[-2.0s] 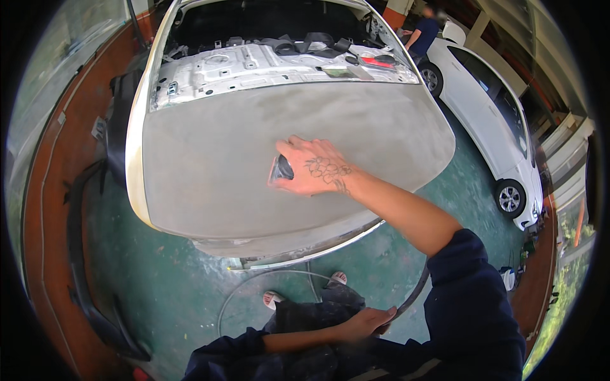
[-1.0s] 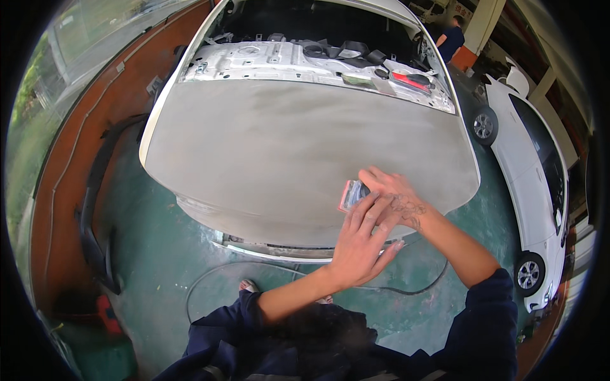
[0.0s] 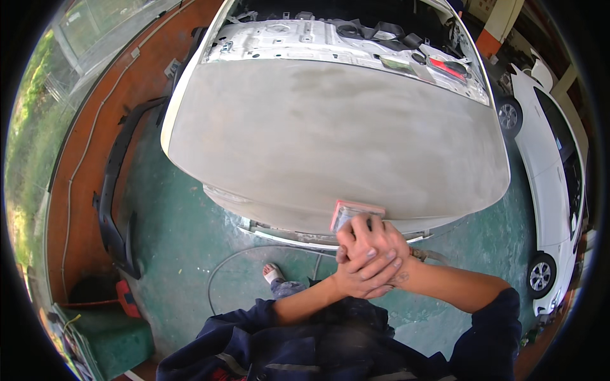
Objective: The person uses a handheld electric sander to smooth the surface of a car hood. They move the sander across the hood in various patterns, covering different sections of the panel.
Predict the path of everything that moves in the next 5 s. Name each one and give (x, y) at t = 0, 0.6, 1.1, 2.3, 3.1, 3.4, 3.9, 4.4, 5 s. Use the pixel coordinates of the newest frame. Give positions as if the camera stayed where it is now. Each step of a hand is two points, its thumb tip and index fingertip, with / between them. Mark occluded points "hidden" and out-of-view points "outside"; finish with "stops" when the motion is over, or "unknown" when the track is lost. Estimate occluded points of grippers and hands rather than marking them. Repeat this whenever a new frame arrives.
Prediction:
handheld sander with rectangular pad: (357, 219) (285, 196) (428, 202) (464, 185) (447, 172) (490, 176) (469, 155) (430, 145) (404, 160)
gray air hose: (295, 249) (263, 269) (445, 303) (457, 303) (423, 290) (446, 282) (461, 291) (463, 276) (463, 276)
left hand: (384, 284)/(394, 268) (298, 234)/(303, 198) (454, 242)/(461, 217) (428, 260)/(431, 238) (417, 322)/(409, 323) (416, 308)/(408, 310) (443, 314)/(431, 319) (450, 299)/(435, 307) (448, 300)/(432, 305)
right hand: (344, 246)/(351, 238) (270, 196)/(284, 192) (407, 214)/(410, 195) (459, 185)/(471, 178) (441, 171)/(451, 163) (489, 165)/(496, 164) (465, 149)/(474, 141) (422, 150)/(432, 132) (402, 178)/(405, 151)

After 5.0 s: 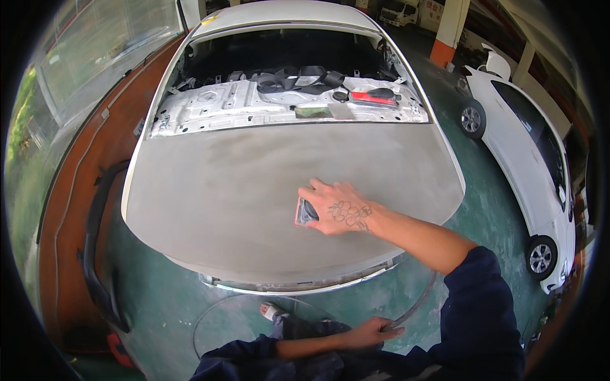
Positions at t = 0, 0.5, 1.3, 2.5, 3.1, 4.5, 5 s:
handheld sander with rectangular pad: (311, 210) (340, 199) (339, 212) (314, 163) (316, 145) (259, 155) (252, 134)
gray air hose: (416, 306) (419, 313) (423, 320) (412, 283) (402, 268) (395, 220) (370, 209)
left hand: (400, 332)/(385, 338) (401, 338)/(387, 343) (399, 348)/(390, 348) (378, 330)/(371, 331) (362, 322)/(361, 322) (385, 271)/(381, 281) (378, 270)/(373, 283)
right hand: (311, 228)/(312, 201) (339, 211)/(341, 187) (336, 224)/(344, 198) (309, 171)/(321, 145) (312, 151)/(324, 127) (254, 164)/(255, 141) (246, 140)/(249, 119)

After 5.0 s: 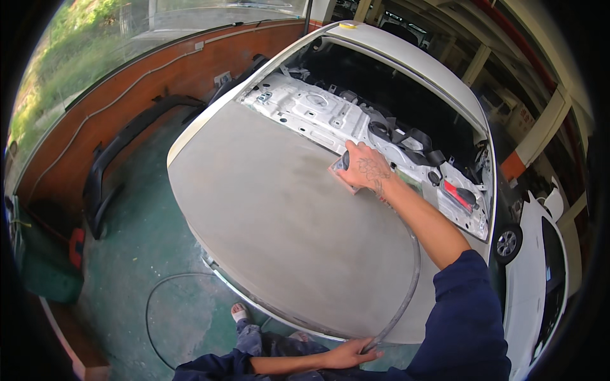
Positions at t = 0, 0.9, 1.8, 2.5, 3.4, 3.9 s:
handheld sander with rectangular pad: (348, 169) (323, 153) (318, 161) (342, 159) (310, 162) (302, 168)
gray air hose: (407, 297) (403, 289) (413, 293) (407, 300) (393, 309) (391, 316)
left hand: (383, 351)/(368, 357) (382, 338)/(367, 347) (391, 337)/(384, 342) (381, 349)/(392, 337) (380, 345)/(357, 355) (380, 349)/(353, 358)
right hand: (340, 171)/(352, 152) (315, 157)/(326, 138) (309, 162)/(320, 143) (335, 165)/(346, 145) (300, 167)/(312, 145) (293, 174)/(304, 153)

